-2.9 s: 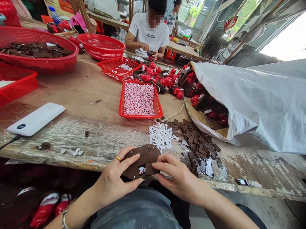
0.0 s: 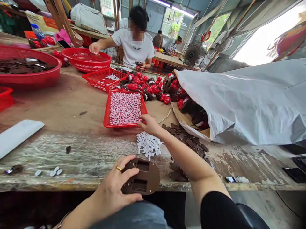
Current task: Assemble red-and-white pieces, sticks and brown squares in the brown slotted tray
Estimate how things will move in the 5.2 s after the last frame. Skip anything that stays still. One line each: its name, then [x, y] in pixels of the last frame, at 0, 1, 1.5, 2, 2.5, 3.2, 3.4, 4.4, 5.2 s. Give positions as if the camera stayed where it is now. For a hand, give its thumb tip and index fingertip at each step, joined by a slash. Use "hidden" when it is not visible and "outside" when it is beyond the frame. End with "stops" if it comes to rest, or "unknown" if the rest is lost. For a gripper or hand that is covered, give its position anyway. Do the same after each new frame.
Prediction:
brown oval slotted tray: [140, 176] [134, 173] [144, 175] [136, 167] [138, 173] stops
left hand: [135, 189]/[137, 172] [136, 185]/[143, 168] [134, 186]/[140, 182] [124, 175]/[130, 179] [136, 180]/[127, 178] [135, 181]/[129, 175] [133, 180]/[128, 173] [134, 178]/[124, 177] [131, 182]/[124, 178]
right hand: [139, 123]/[138, 120] [132, 110]/[134, 110] [138, 110]/[138, 109] [138, 115]/[138, 113] [141, 160]/[133, 162] unknown

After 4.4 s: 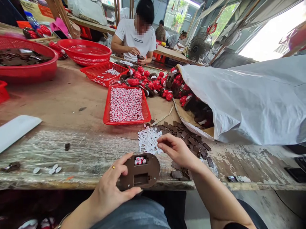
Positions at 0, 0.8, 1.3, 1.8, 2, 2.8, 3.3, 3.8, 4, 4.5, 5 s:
small white stick: hidden hidden hidden hidden hidden hidden hidden [139, 181] [140, 175] stops
left hand: [135, 179]/[125, 177] [132, 181]/[125, 178] [133, 181]/[125, 178] [135, 175]/[125, 166] [137, 176]/[125, 167] [137, 185]/[126, 175] [137, 179]/[126, 170] [137, 179]/[126, 170] [137, 179]/[124, 170] [134, 180]/[123, 172] [136, 182]/[124, 174]
right hand: [158, 144]/[157, 144] [136, 109]/[136, 107] [138, 113]/[137, 107] [139, 174]/[130, 168] [143, 183]/[130, 178] [143, 118]/[143, 113] [155, 137]/[150, 135] [144, 181]/[141, 180] [156, 161]/[151, 160] [177, 150]/[176, 147] [171, 146]/[170, 144]

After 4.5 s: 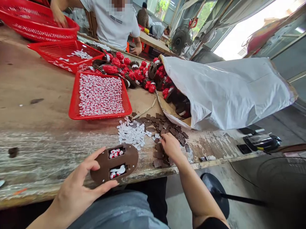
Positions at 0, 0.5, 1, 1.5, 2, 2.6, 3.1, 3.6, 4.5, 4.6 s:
brown square cover: hidden hidden [147, 145] [135, 156] [122, 157] [121, 157] [122, 156] [118, 154] stops
brown square cover: hidden hidden [138, 132] [138, 132] [138, 132] [138, 132] [138, 132] [136, 144] [120, 172] [123, 171]
small white stick: [118, 170] [120, 171] [120, 172] [122, 173] [122, 175] [122, 175] [121, 175] [120, 173] hidden hidden
left hand: [112, 176]/[98, 170] [114, 177]/[98, 172] [114, 178]/[100, 171] [117, 180]/[103, 175] [117, 183]/[105, 176] [117, 182]/[113, 165] [115, 181]/[113, 162] [115, 179]/[110, 159] [118, 179]/[103, 172] [117, 178]/[102, 172]
right hand: [159, 139]/[158, 137] [153, 136]/[152, 135] [151, 146]/[151, 145] [145, 157]/[139, 154] [131, 155]/[126, 153] [131, 154]/[125, 151] [140, 133]/[139, 132] [135, 146]/[132, 138] [125, 177]/[120, 169] [128, 176]/[122, 170]

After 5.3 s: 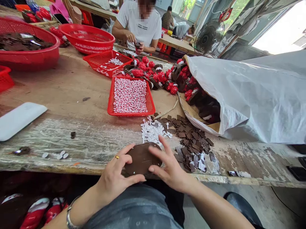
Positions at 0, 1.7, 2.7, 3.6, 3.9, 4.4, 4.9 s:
brown oval slotted tray: hidden [147, 170] [148, 164] [143, 151] [146, 156] [143, 165] [145, 164]
left hand: [142, 174]/[130, 165] [133, 185]/[141, 160] [142, 173]/[149, 156] [149, 175]/[155, 162] [138, 172]/[150, 168] [134, 172]/[142, 169] [130, 174]/[140, 173]
right hand: [150, 171]/[148, 150] [160, 167]/[156, 162] [135, 108]/[134, 106] [142, 98]/[143, 96] [146, 101]/[145, 97] [146, 163]/[133, 157] [139, 110]/[139, 105]

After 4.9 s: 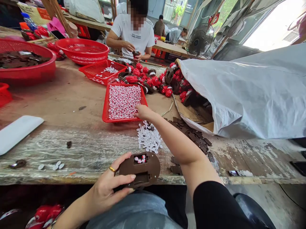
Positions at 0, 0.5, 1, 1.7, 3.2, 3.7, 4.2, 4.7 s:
left hand: [125, 181]/[134, 179] [124, 180]/[132, 177] [126, 181]/[135, 178] [127, 179]/[135, 175] [127, 181]/[124, 176] [129, 180]/[127, 177] stops
right hand: [134, 115]/[134, 110] [130, 124]/[128, 123] [138, 114]/[135, 113] [133, 108]/[133, 110] [159, 147]/[158, 148] [143, 184]/[142, 186] [176, 163]/[174, 159] [163, 168]/[158, 164]

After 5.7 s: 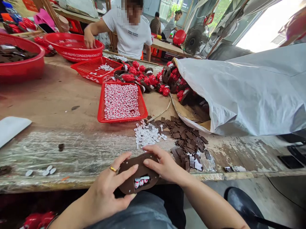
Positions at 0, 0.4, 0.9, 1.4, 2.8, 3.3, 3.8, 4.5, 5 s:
brown oval slotted tray: [139, 173] [134, 171] [132, 171] [135, 170] hidden hidden hidden hidden hidden
brown oval slotted tray: hidden hidden hidden hidden hidden hidden [165, 118] [133, 169] [133, 170]
brown square cover: [140, 162] [137, 160] [134, 160] [138, 159] hidden hidden hidden hidden hidden
bunch of red-and-white pieces: [141, 183] [138, 181] [135, 181] [138, 180] hidden hidden hidden hidden hidden
small white stick: [142, 179] [139, 176] [136, 175] [139, 175] hidden hidden hidden hidden hidden
left hand: [126, 184]/[136, 166] [124, 181]/[132, 165] [121, 181]/[129, 164] [125, 181]/[129, 163] unknown
right hand: [142, 162]/[139, 152] [171, 142]/[169, 137] [169, 148]/[162, 147] [165, 146]/[163, 142] [177, 112]/[178, 105] [180, 99]/[183, 98] [168, 127]/[163, 120] [161, 156]/[157, 151] [148, 131]/[149, 131]

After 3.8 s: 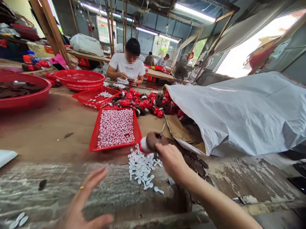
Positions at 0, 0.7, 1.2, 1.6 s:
brown oval slotted tray: [157, 142] [121, 210] [121, 212] [120, 208]
right hand: [160, 151]/[155, 144] [155, 188]/[151, 182] [141, 157]/[142, 157] [113, 136]/[117, 134]

